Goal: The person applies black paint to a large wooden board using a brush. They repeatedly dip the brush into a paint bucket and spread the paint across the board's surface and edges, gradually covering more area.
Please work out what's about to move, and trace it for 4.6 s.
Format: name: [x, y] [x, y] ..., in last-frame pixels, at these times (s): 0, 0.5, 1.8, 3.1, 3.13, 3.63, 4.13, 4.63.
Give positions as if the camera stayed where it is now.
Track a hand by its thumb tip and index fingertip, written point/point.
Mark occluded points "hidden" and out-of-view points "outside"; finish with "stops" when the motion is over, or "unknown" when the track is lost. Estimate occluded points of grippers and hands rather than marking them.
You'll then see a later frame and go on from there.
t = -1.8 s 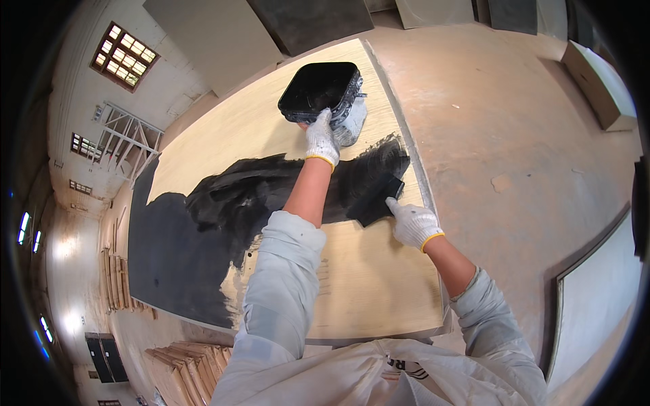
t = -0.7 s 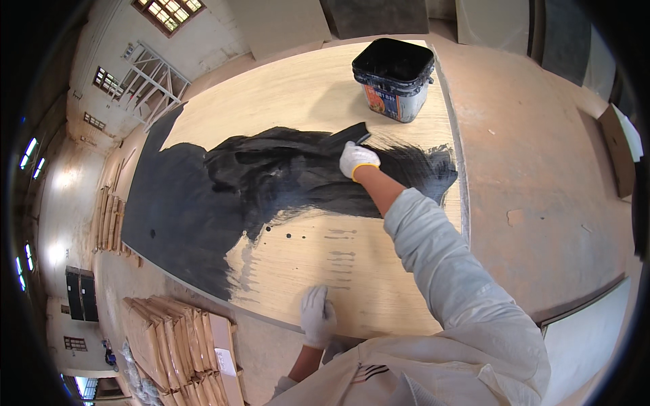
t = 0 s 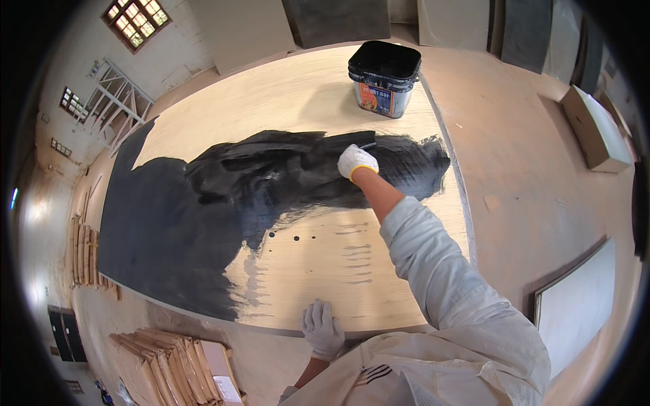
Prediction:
wide black paint brush: [353, 142] [339, 149] [370, 208] [191, 196] [190, 196] [191, 176] stops
left hand: [334, 318]/[328, 304] [330, 330]/[327, 314] [323, 331]/[320, 317] [340, 328]/[338, 319] [337, 329]/[334, 320] [317, 334]/[312, 325] [315, 336]/[310, 328] [311, 340]/[307, 332]
right hand: [345, 167]/[348, 170] [332, 170]/[337, 169] [395, 224]/[386, 206] [205, 186]/[194, 189] [202, 186]/[192, 189] [200, 179]/[200, 176] [183, 194]/[186, 194] [187, 192]/[190, 194]

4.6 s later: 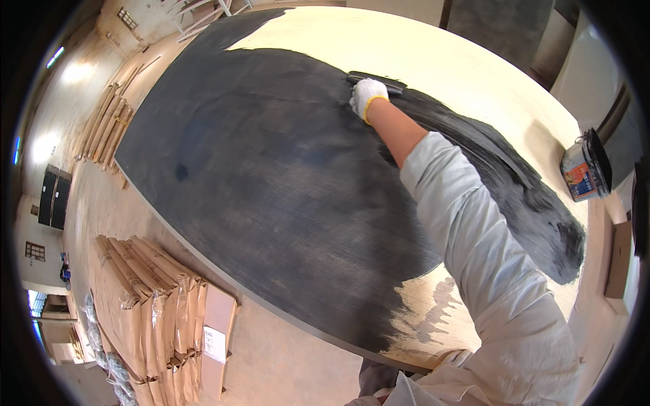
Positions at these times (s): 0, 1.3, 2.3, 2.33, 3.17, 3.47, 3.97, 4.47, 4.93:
wide black paint brush: [375, 83] [428, 112] [364, 100] [358, 100] [347, 105] [376, 115] [491, 203] [441, 249] [430, 284]
left hand: [438, 365]/[439, 357] [455, 357]/[456, 350] [466, 361]/[464, 357] [467, 361]/[464, 358] [471, 362]/[464, 363] [474, 357]/[465, 359] [463, 360]/[467, 353] [464, 354]/[468, 347] [458, 346]/[462, 339]
right hand: [351, 102]/[352, 107] [426, 115]/[426, 107] [361, 106]/[361, 107] [354, 104]/[354, 104] [331, 113]/[331, 116] [392, 122]/[384, 112] [514, 216]/[504, 195] [476, 255]/[462, 242] [448, 291]/[447, 282]

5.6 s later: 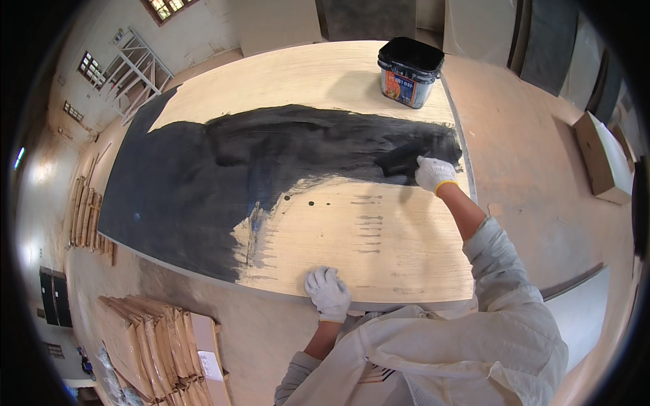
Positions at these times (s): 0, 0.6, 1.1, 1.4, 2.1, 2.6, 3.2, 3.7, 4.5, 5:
wide black paint brush: [405, 158] [345, 126] [364, 119] [419, 124] [448, 158] [423, 52] [426, 62] [422, 57] [454, 248] [293, 226]
left hand: [338, 282]/[335, 272] [336, 286]/[331, 277] [340, 281]/[335, 273] [339, 282]/[334, 273] [333, 284]/[330, 275] [334, 285]/[330, 277] [339, 283]/[336, 274] [342, 282]/[337, 274] [322, 308]/[319, 296] [270, 352]/[268, 346]
right hand: [422, 170]/[421, 165] [343, 140]/[345, 141] [348, 139]/[348, 136] [411, 134]/[406, 128] [478, 178]/[462, 165] [438, 53]/[437, 51] [435, 65]/[435, 64] [437, 47]/[436, 46] [480, 273]/[477, 251] [326, 228]/[308, 217]

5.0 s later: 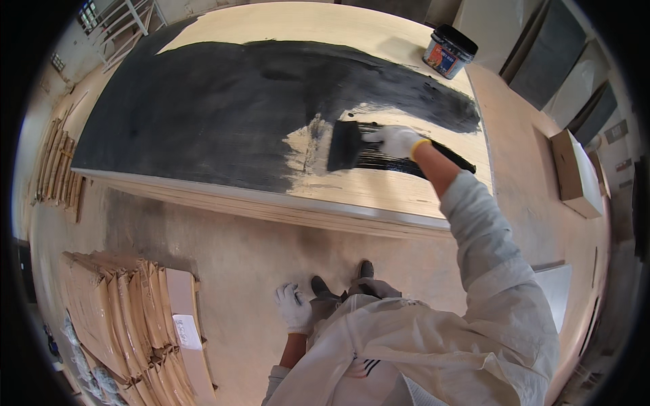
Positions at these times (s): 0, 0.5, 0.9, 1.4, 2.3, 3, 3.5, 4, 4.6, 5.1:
wide black paint brush: [348, 144] [442, 192] [456, 151] [460, 149] [461, 210] [376, 198] [402, 145] [396, 133] [355, 122] [298, 148]
left hand: [299, 294]/[296, 286] [304, 306]/[303, 300] [319, 295]/[318, 289] [303, 323]/[299, 321] [272, 297]/[271, 296] [268, 313]/[267, 313] [251, 322]/[252, 321] [282, 326]/[283, 325] [285, 328]/[285, 327] [305, 335]/[303, 334]
right hand: [386, 147]/[365, 137] [472, 209]/[458, 197] [473, 163]/[466, 158] [468, 166]/[463, 158] [464, 231]/[463, 223] [383, 222]/[383, 216] [413, 161]/[411, 152] [407, 151]/[402, 140] [376, 134]/[369, 125] [335, 145]/[314, 141]

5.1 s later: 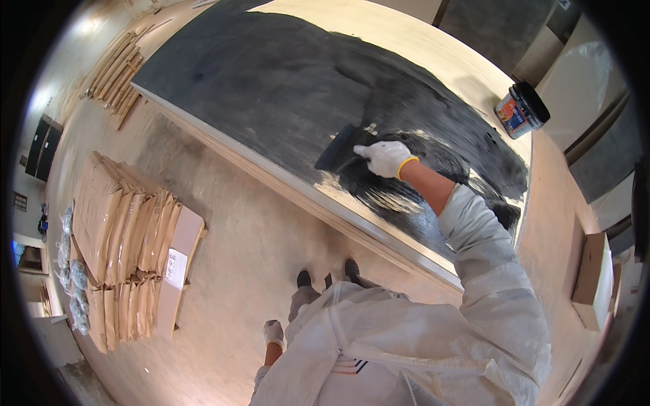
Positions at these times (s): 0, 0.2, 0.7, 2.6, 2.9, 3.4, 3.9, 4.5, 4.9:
wide black paint brush: [340, 149] [355, 155] [332, 158] [471, 186] [482, 200] [503, 203] [465, 173] [420, 152] [414, 150]
left hand: [277, 321]/[277, 320] [282, 327]/[281, 325] [287, 326]/[286, 325] [253, 303]/[256, 303] [261, 284]/[262, 283] [268, 303]/[270, 303] [291, 297]/[289, 296] [292, 325]/[290, 325] [301, 331]/[300, 329]
right hand: [375, 161]/[357, 149] [389, 162]/[370, 153] [367, 165]/[346, 158] [477, 205]/[479, 198] [489, 222]/[489, 209] [513, 227]/[509, 211] [474, 194]/[472, 179] [444, 172]/[431, 158] [449, 153]/[427, 144]

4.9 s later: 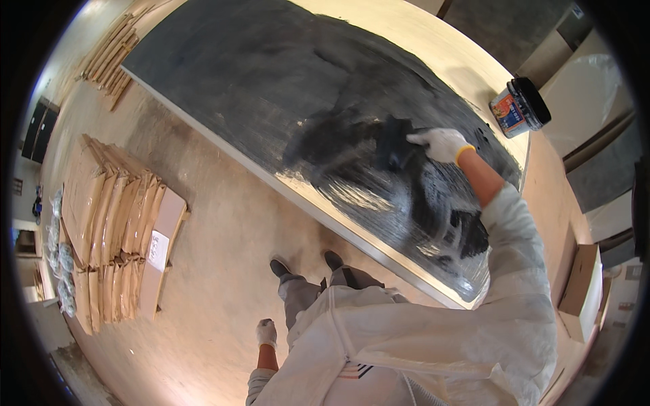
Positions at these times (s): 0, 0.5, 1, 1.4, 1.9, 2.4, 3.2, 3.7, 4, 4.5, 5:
wide black paint brush: [394, 141] [382, 161] [378, 199] [315, 166] [310, 180] [314, 188] [374, 223] [356, 200] [346, 182] [320, 176] [322, 131]
left hand: [270, 320]/[270, 318] [285, 336]/[286, 335] [284, 332]/[283, 329] [294, 341]/[294, 339] [302, 345]/[302, 343] [302, 345]/[301, 343] [319, 367]/[317, 363] [343, 375]/[341, 373] [355, 373]/[354, 371] [338, 367]/[336, 365] [335, 362]/[334, 360]
right hand: [433, 148]/[409, 136] [431, 158]/[401, 156] [419, 174]/[392, 189] [345, 136]/[326, 151] [340, 145]/[324, 165] [332, 149]/[319, 167] [405, 195]/[387, 207] [394, 168]/[365, 182] [384, 150]/[355, 165] [341, 138]/[326, 159] [355, 100]/[332, 116]

